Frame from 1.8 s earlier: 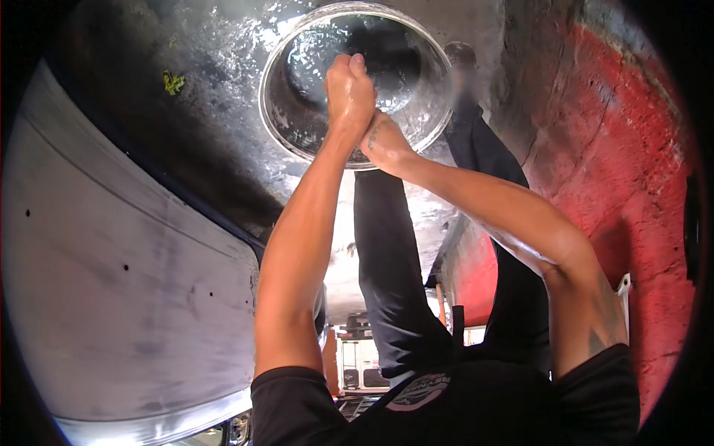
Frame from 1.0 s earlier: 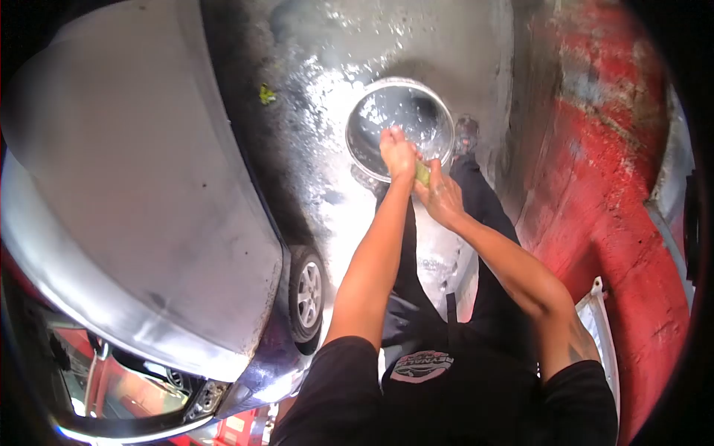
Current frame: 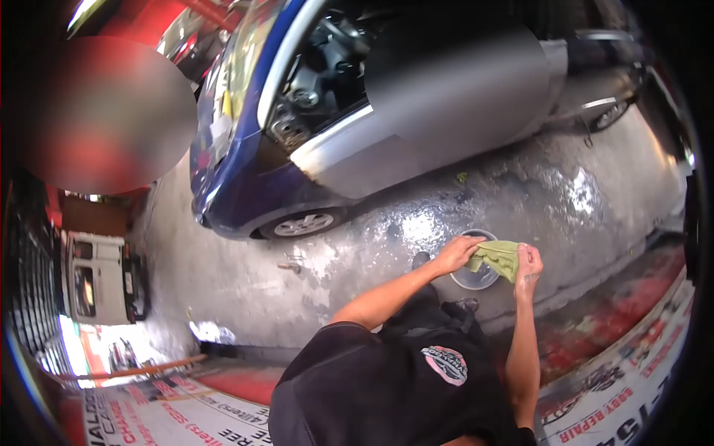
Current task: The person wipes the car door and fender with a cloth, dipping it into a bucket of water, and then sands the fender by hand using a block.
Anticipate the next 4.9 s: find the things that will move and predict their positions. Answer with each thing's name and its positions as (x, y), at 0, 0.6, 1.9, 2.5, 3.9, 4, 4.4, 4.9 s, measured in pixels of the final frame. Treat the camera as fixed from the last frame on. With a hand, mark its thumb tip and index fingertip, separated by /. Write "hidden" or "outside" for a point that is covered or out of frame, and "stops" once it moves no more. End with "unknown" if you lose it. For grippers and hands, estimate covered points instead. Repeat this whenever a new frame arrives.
yellow-green cloth: (496, 259) (385, 209) outside (246, 136) (327, 138) (313, 145) (351, 133) (313, 163)
left hand: (474, 249)/(484, 240) (363, 205)/(358, 187) outside (269, 123)/(255, 120) (325, 132)/(311, 142) (312, 140)/(297, 148) (369, 124)/(354, 122) (317, 147)/(313, 150)
right hand: (522, 249)/(519, 245) (386, 188)/(388, 192) (516, 275)/(513, 278) (515, 263)/(514, 267) (493, 258)/(495, 257) (500, 263)/(501, 265) (504, 282)/(504, 283) (518, 294)/(519, 291)

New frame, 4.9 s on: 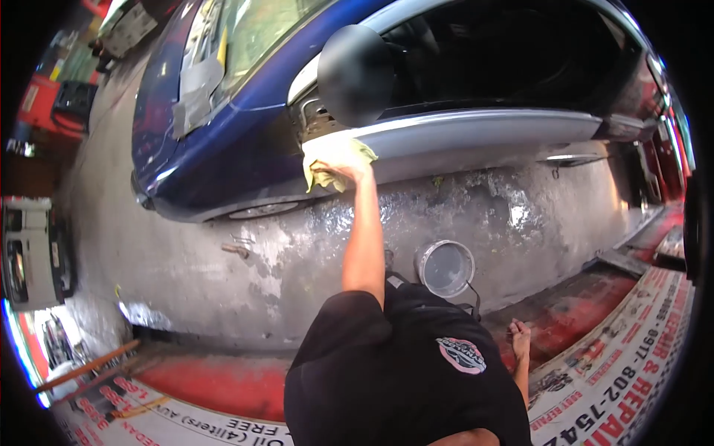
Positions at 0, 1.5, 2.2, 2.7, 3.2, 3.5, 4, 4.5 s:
yellow-green cloth: (332, 162) (536, 123) (604, 107) (637, 75) (637, 66) (621, 88) (589, 126) (576, 140)
left hand: (345, 143)/(332, 143) (539, 141)/(554, 126) (607, 113)/(617, 111) (637, 94)/(645, 88) (642, 81)/(647, 72) (626, 107)/(633, 95) (587, 141)/(595, 137) (571, 151)/(576, 147)
right hand: (513, 323)/(511, 319) (495, 345)/(494, 342) (478, 327)/(476, 325) (480, 327)/(474, 325) (469, 337)/(467, 334) (475, 339)/(472, 337) (466, 339)/(463, 337) (451, 336)/(448, 335)

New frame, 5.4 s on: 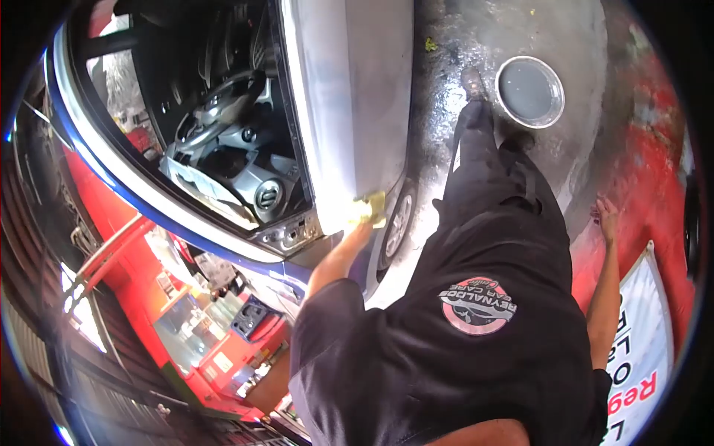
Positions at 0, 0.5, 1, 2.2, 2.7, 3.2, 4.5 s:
yellow-green cloth: (367, 210) (378, 83) outside (388, 200) outside outside outside
left hand: (375, 226)/(377, 215) (381, 113)/(380, 111) outside (393, 192)/(394, 187) outside outside outside
right hand: (598, 199)/(596, 193) (583, 219)/(582, 214) (564, 208)/(562, 206) (564, 247)/(563, 244) (546, 244)/(545, 241) (533, 253)/(531, 251) (526, 228)/(521, 222)

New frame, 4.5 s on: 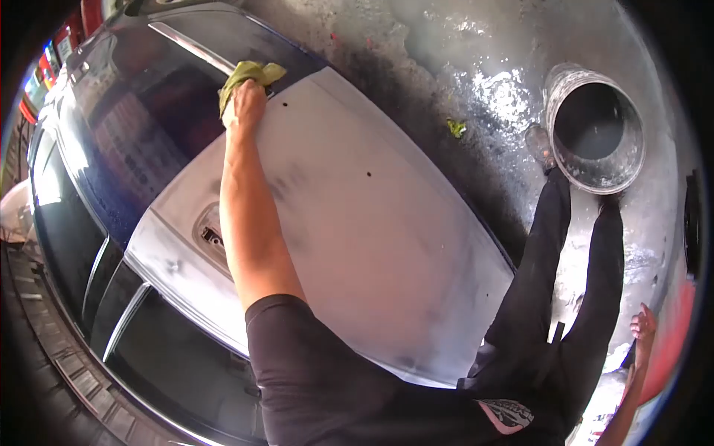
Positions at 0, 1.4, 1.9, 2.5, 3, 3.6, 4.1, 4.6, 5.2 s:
yellow-green cloth: (248, 83) (435, 157) (339, 116) (502, 283) (478, 211) (455, 171) (526, 273) (476, 212) (513, 343)
left hand: (256, 85)/(252, 86) (446, 180)/(442, 164) (391, 141)/(380, 126) (497, 290)/(497, 279) (488, 233)/(483, 222) (472, 192)/(463, 189) (527, 288)/(525, 283) (481, 237)/(479, 223) (514, 363)/(515, 350)
right hand: (644, 311)/(639, 304) (641, 309)/(639, 299) (639, 321)/(640, 313) (663, 323)/(663, 313) (653, 312)/(652, 307) (649, 311)/(648, 306) (650, 306)/(649, 301) (646, 313)/(644, 307) (647, 316)/(644, 309)

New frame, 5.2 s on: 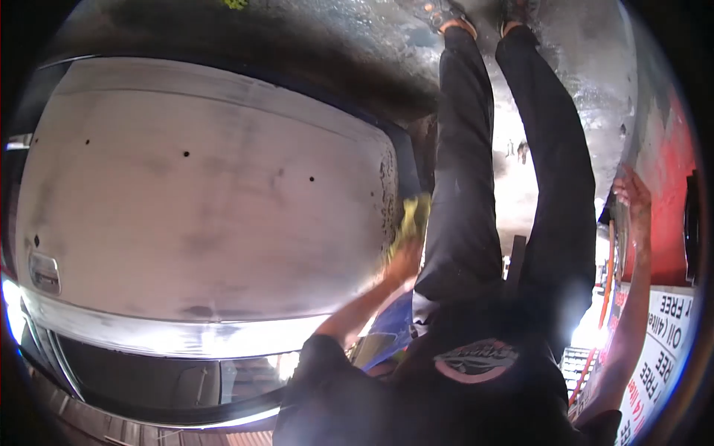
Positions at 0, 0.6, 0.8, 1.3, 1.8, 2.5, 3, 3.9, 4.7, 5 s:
yellow-green cloth: (412, 223) (406, 161) (410, 269) (399, 184) (423, 296) (381, 321) (417, 338) (448, 320) (478, 279) (466, 263)
left hand: (420, 252)/(419, 232) (416, 189)/(415, 172) (412, 298)/(416, 281) (419, 209)/(415, 195) (432, 318)/(427, 305) (396, 322)/(382, 323) (411, 333)/(407, 339) (445, 321)/(450, 318) (473, 289)/(474, 272) (459, 266)/(445, 257)
right hand: (630, 178)/(621, 165) (639, 162)/(635, 151) (635, 155)/(631, 141) (651, 162)/(645, 141) (667, 164)/(658, 138) (573, 312)/(575, 268) (617, 330)/(617, 333) (493, 380)/(495, 361) (545, 426)/(557, 416) (526, 420)/(542, 407)

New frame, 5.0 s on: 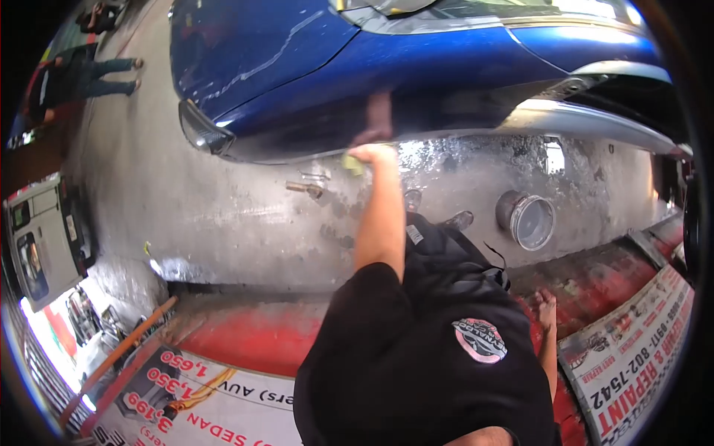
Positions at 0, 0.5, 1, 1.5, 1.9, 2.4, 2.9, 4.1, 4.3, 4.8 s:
yellow-green cloth: (355, 162) (477, 180) (542, 258) (575, 272) (576, 277) (586, 293) (561, 281) (572, 272) (578, 268) (583, 265)
left hand: (345, 149)/(358, 131) (485, 166)/(481, 167) (552, 254)/(551, 243) (553, 268)/(563, 247) (564, 274)/(563, 266) (590, 301)/(592, 290) unknown
right hand: (539, 293)/(535, 292) (540, 278)/(544, 266) (560, 264)/(563, 260) (584, 299)/(585, 289) (583, 292)/(589, 279) (579, 291)/(581, 279) (567, 283)/(568, 273) (577, 276)/(578, 268) (583, 271)/(585, 262) (587, 267)/(589, 258)

